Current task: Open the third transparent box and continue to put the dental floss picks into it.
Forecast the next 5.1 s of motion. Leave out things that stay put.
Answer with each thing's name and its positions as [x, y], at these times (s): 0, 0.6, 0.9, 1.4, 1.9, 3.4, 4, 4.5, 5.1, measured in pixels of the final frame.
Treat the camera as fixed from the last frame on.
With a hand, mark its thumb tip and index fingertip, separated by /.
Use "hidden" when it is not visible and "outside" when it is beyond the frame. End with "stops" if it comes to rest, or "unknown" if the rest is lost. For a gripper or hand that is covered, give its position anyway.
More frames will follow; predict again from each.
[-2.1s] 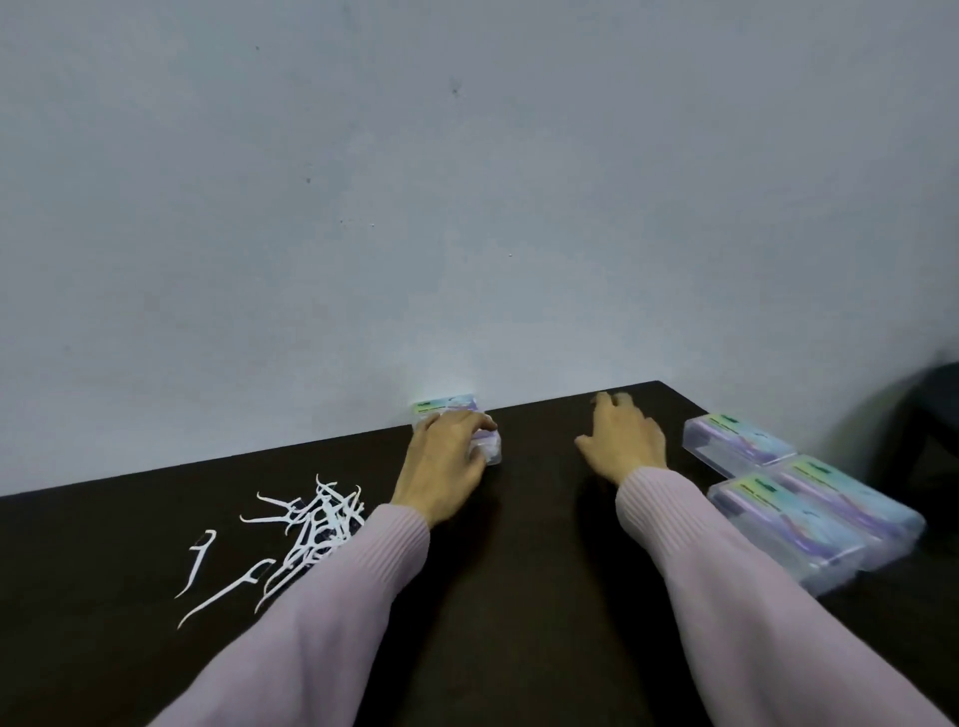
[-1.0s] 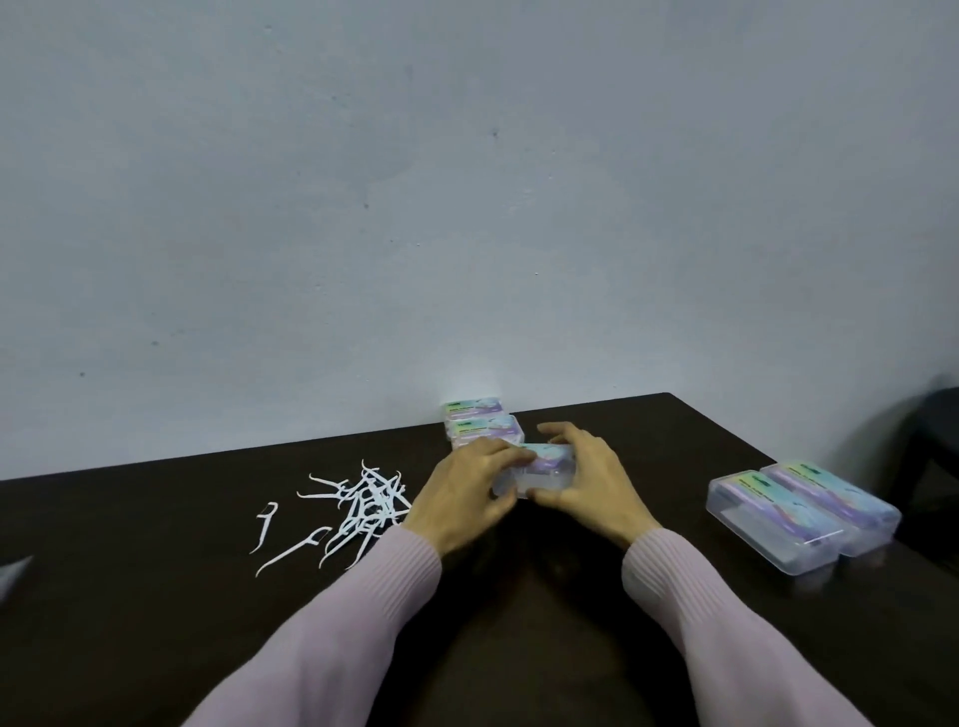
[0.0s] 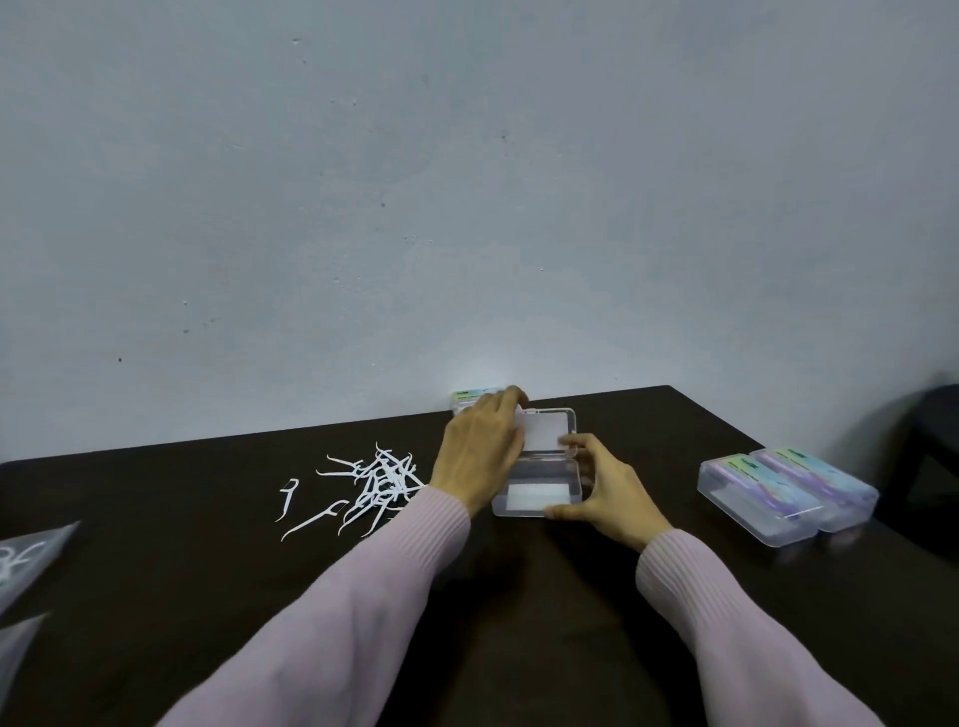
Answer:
bunch of white floss picks: [385, 483] [385, 483] [385, 483] [380, 483] [366, 489] [367, 508] [360, 505] [384, 488] [523, 473]
left hand: [521, 413]/[524, 390] [425, 451]/[430, 421] [337, 483]/[312, 456] [381, 497]/[343, 478] [384, 512]/[356, 471] [361, 522]/[371, 483] [356, 519]/[362, 500] [364, 486]/[368, 486] [514, 453]/[521, 443]
right hand: [540, 509]/[557, 441] [510, 486]/[525, 447] [449, 509]/[439, 476] [418, 497]/[392, 458] [403, 494]/[386, 471] [411, 507]/[405, 484] [408, 506]/[411, 494] [437, 485]/[442, 480] [547, 483]/[545, 470]

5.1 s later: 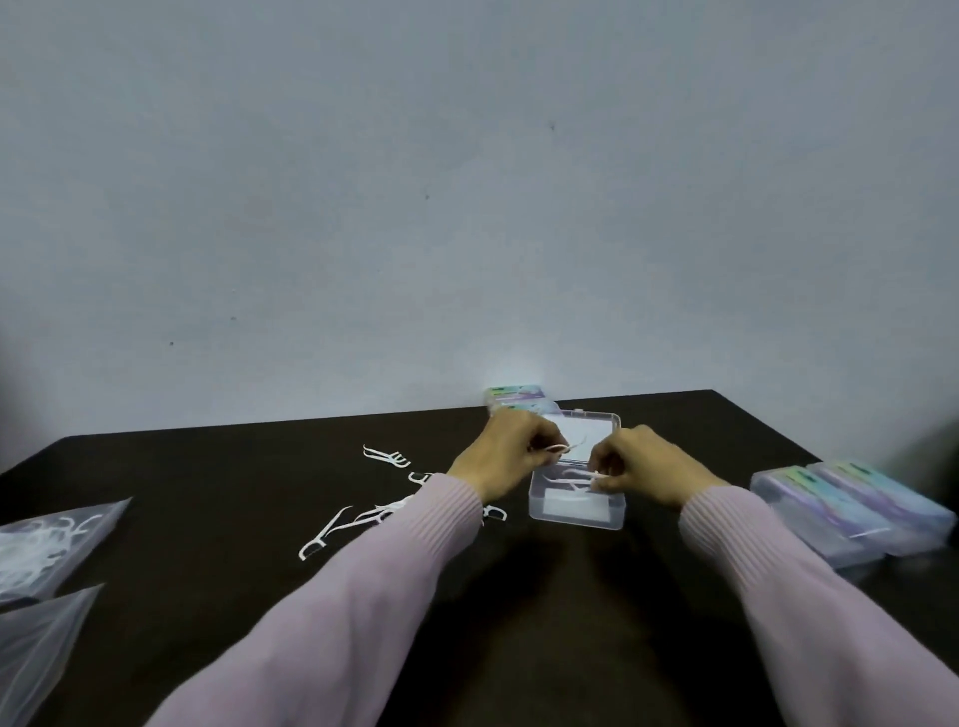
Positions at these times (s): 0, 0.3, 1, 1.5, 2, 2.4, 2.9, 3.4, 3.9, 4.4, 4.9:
bunch of white floss picks: [575, 474] [585, 482] [579, 494] [573, 503] stops
bunch of white floss picks: [393, 510] [393, 510] [393, 510] [393, 510] [374, 514] [382, 524] [386, 523] [390, 512] [436, 457] [569, 467] [592, 487]
left hand: [556, 452]/[564, 442] [573, 472]/[585, 453] [454, 474]/[461, 457] [325, 527]/[337, 511] [347, 508]/[363, 495] [394, 527]/[382, 484] [397, 533]/[410, 501] [390, 502]/[392, 499] [414, 454]/[411, 453] [538, 431]/[532, 425] [581, 480]/[585, 452]
right hand: [588, 484]/[586, 471] [597, 479]/[598, 470] [531, 482]/[515, 483] [470, 488]/[463, 482] [413, 536]/[422, 487] [431, 539]/[427, 502] [435, 516]/[430, 509] [443, 487]/[446, 483] [486, 460]/[488, 469] [591, 477]/[585, 466] [619, 480]/[606, 470]

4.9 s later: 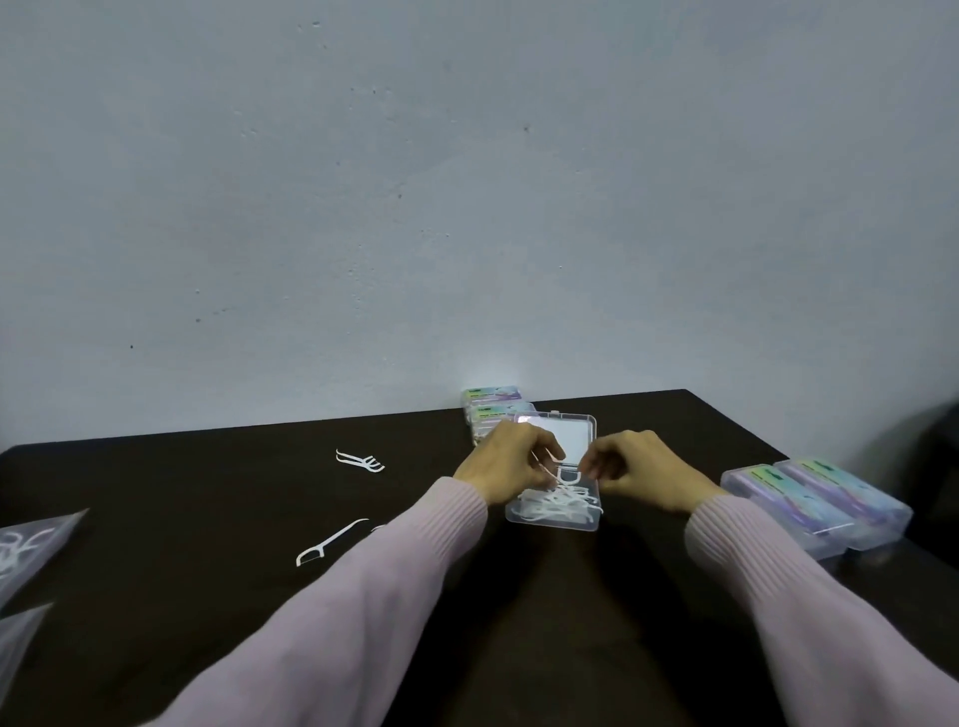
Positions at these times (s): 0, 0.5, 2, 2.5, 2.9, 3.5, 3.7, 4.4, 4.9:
single white floss pick: [330, 541] hidden hidden [339, 536] [351, 502] [369, 460] [376, 465] [553, 472] [540, 477]
single white floss pick: [422, 529] [422, 529] [422, 529] [422, 529] [404, 535] [412, 515] [453, 470] [582, 475] [562, 466]
small cluster of white floss picks: [360, 460] [360, 460] [360, 460] [360, 460] [360, 460] [372, 459] [377, 466] [558, 475] [543, 480]
left hand: [555, 483]/[559, 455] [522, 480]/[525, 459] [454, 466]/[463, 458] [349, 545]/[346, 523] [336, 499]/[339, 502] [360, 460]/[361, 455] [364, 464]/[364, 461] [546, 469]/[542, 463] [532, 462]/[526, 453]
right hand: [592, 482]/[579, 472] [568, 502]/[565, 487] [570, 492]/[580, 490] [505, 467]/[503, 463] [396, 506]/[395, 505] [415, 502]/[416, 503] [458, 466]/[455, 463] [592, 469]/[594, 466] [571, 465]/[573, 465]

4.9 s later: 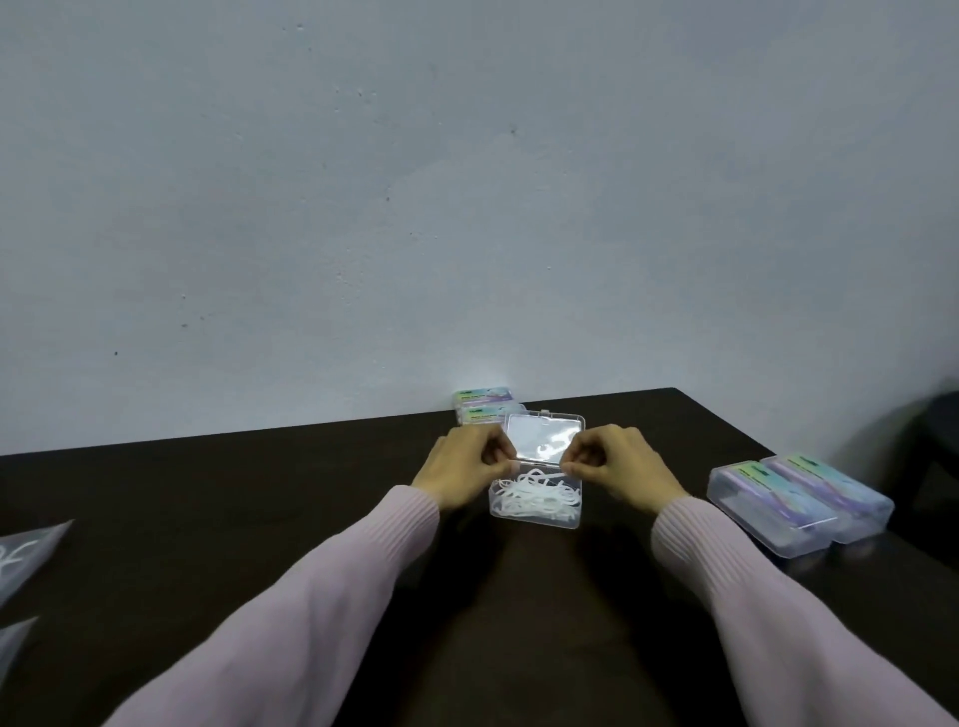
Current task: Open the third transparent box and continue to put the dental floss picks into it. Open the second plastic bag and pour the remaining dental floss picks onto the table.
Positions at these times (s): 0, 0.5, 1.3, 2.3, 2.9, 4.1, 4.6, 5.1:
clear zip bag of floss picks: outside outside outside outside outside [324, 498] [309, 495] [309, 495]
left hand: [522, 463]/[516, 455] [517, 479]/[510, 473] [500, 472]/[493, 471] outside outside [336, 468]/[344, 437] [406, 480]/[395, 493] [399, 472]/[396, 488]
right hand: [561, 465]/[562, 465] [571, 432]/[560, 434] [568, 465]/[572, 464] [133, 556]/[123, 560] [27, 579]/[39, 582] [403, 486]/[402, 490] [403, 480]/[392, 498] [396, 479]/[390, 506]

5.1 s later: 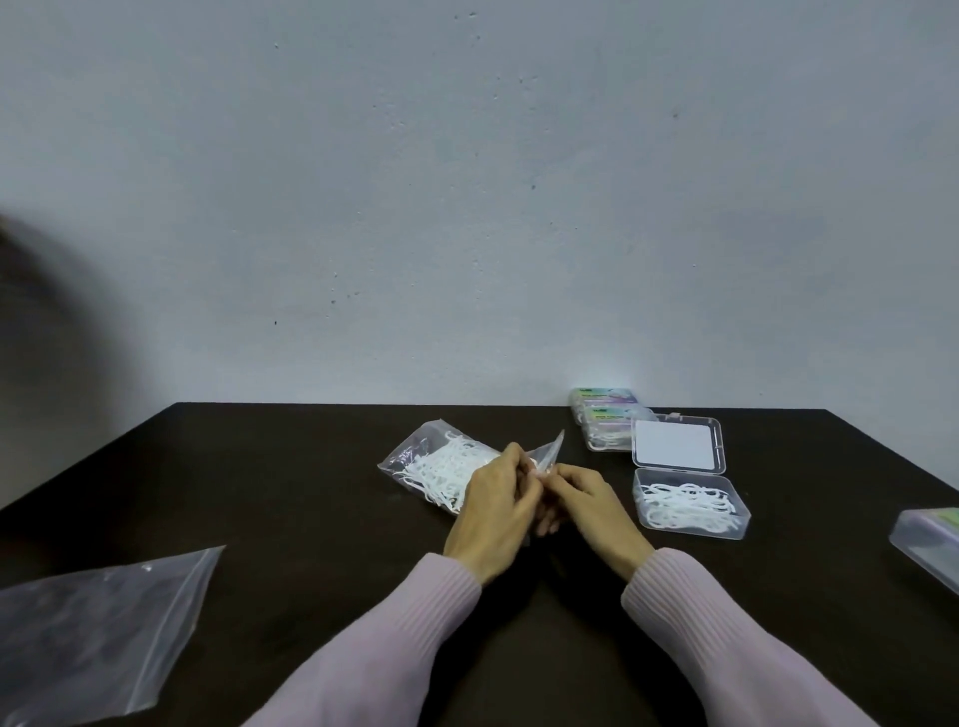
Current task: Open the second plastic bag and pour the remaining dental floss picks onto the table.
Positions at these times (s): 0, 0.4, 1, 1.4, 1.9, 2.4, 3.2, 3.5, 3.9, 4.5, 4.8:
clear zip bag of floss picks: [465, 474] [463, 472] [464, 473] [483, 473] [511, 470] [536, 488] [496, 459] [487, 455] [481, 452] [429, 428] [421, 423]
tangled clump of white floss picks: hidden hidden hidden hidden hidden hidden hidden hidden [522, 490] [534, 488] [529, 510]
left hand: [538, 464]/[534, 479] [542, 457]/[530, 485] [522, 451]/[510, 476] [487, 432]/[480, 456] [511, 473]/[518, 437] [539, 561]/[528, 446] [470, 476]/[470, 417] [451, 466]/[466, 411] [441, 463]/[458, 404] [398, 446]/[399, 391] [397, 441]/[390, 389]
right hand: [532, 470]/[526, 496] [531, 466]/[529, 493] [540, 482]/[550, 506] [565, 481]/[573, 506] [582, 457]/[576, 457] [586, 448]/[578, 450] [572, 455]/[575, 446] [522, 498]/[520, 465] [526, 492]/[528, 480] [544, 494]/[551, 492] [536, 500]/[538, 482]

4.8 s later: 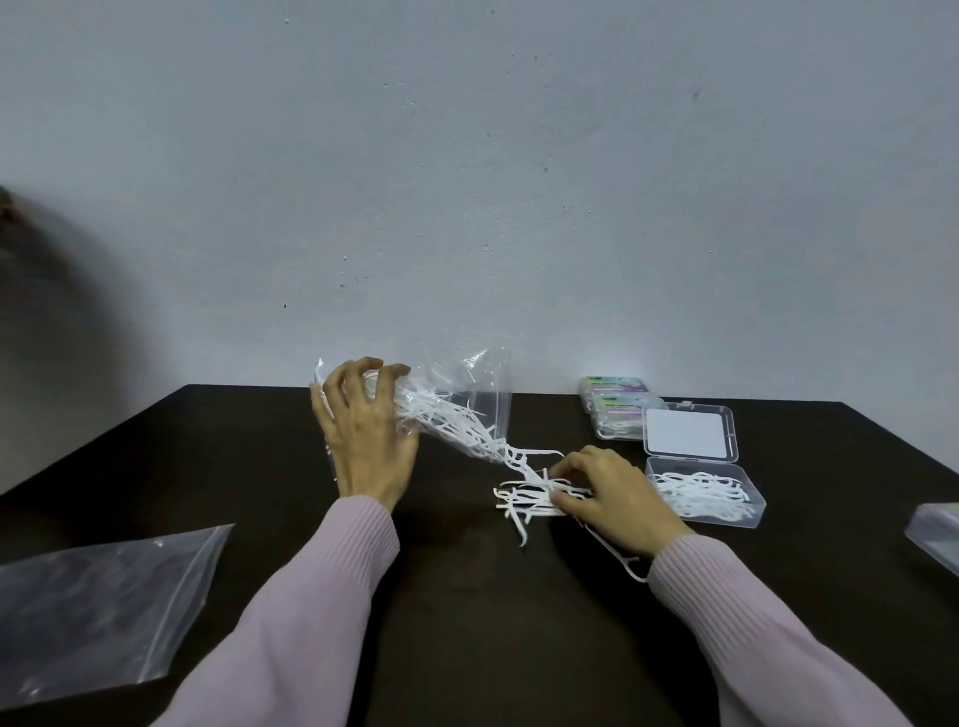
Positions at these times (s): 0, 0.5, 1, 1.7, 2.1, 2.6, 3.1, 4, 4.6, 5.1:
clear zip bag of floss picks: [430, 408] [476, 416] [490, 425] [494, 431] [482, 430] [439, 399] [486, 422] [490, 422] [481, 422] [423, 396]
tangled clump of white floss picks: [538, 495] [549, 520] stops
tangled clump of white floss picks: hidden hidden hidden [525, 469] [528, 474] [552, 492] [548, 508] stops
tangled clump of white floss picks: hidden hidden hidden hidden hidden hidden hidden [515, 459] [529, 461] [542, 464]
left hand: [405, 425]/[399, 373] [464, 443]/[437, 386] [497, 450]/[454, 381] [432, 446]/[467, 371] [419, 437]/[450, 365] [403, 431]/[403, 355] [425, 444]/[450, 357] [464, 441]/[442, 347] [456, 436]/[417, 344] [420, 421]/[349, 349]
right hand: [544, 487]/[546, 469] [553, 444]/[566, 426] [552, 448]/[570, 408] [520, 491]/[527, 474] [527, 493]/[547, 499] [552, 489]/[548, 468] [538, 459]/[531, 413] [520, 478]/[526, 399] [532, 480]/[530, 455] [550, 479]/[550, 474]

